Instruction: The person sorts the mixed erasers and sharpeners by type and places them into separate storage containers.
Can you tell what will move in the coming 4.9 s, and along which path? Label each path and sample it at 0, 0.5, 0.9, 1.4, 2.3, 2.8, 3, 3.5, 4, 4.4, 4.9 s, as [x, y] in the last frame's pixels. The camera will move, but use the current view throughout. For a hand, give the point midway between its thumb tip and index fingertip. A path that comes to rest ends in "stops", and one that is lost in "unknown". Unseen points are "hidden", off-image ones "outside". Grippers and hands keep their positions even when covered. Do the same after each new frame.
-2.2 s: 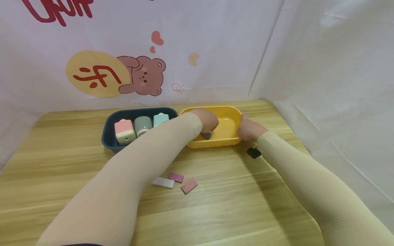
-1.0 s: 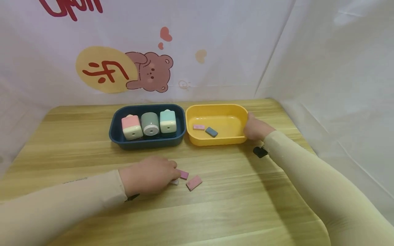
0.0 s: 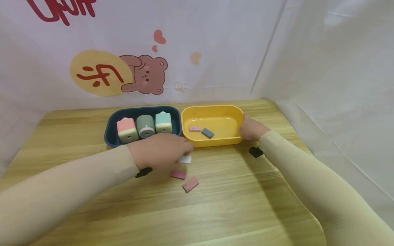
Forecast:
white eraser: [184, 159] [209, 126] [223, 114] [230, 110] [228, 125] [225, 128] [222, 130] stops
left hand: [183, 162] [206, 128] [221, 115] [229, 110] [224, 124] [221, 127] [222, 127] [223, 125] [228, 119] [226, 121] [194, 161]

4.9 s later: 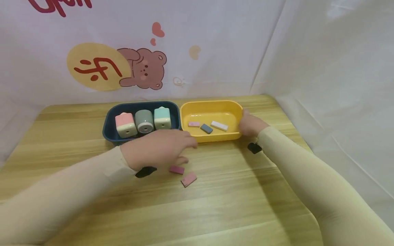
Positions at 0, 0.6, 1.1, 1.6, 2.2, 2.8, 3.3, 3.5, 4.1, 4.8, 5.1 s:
magenta eraser: [177, 170] [178, 170] [182, 162] [183, 149] [185, 143] [187, 140] stops
left hand: [193, 156] [177, 171] [181, 164] [182, 151] [185, 146] [186, 143] [187, 143] stops

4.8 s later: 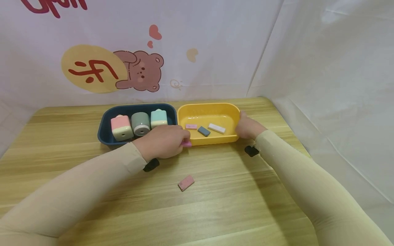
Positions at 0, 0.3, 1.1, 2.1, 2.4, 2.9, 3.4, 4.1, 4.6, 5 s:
magenta eraser: [187, 143] [187, 143] [188, 143] [189, 143] [190, 143] [191, 142] [192, 141] [193, 140] [195, 131] [193, 132]
left hand: [186, 146] [186, 147] [186, 146] [187, 146] [187, 146] [190, 145] [193, 143] [194, 143] [196, 132] [198, 126]

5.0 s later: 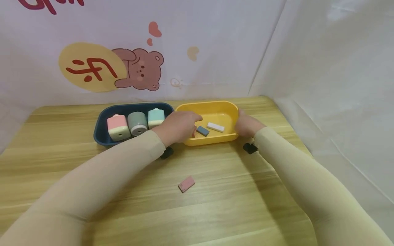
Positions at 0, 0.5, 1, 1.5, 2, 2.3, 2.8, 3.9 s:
dusty pink eraser: [186, 184] [186, 184] [196, 178] hidden hidden hidden [196, 127] [202, 130]
left hand: [199, 126] [209, 140] [193, 182] [195, 154] [200, 120] [203, 117] [201, 120] unknown

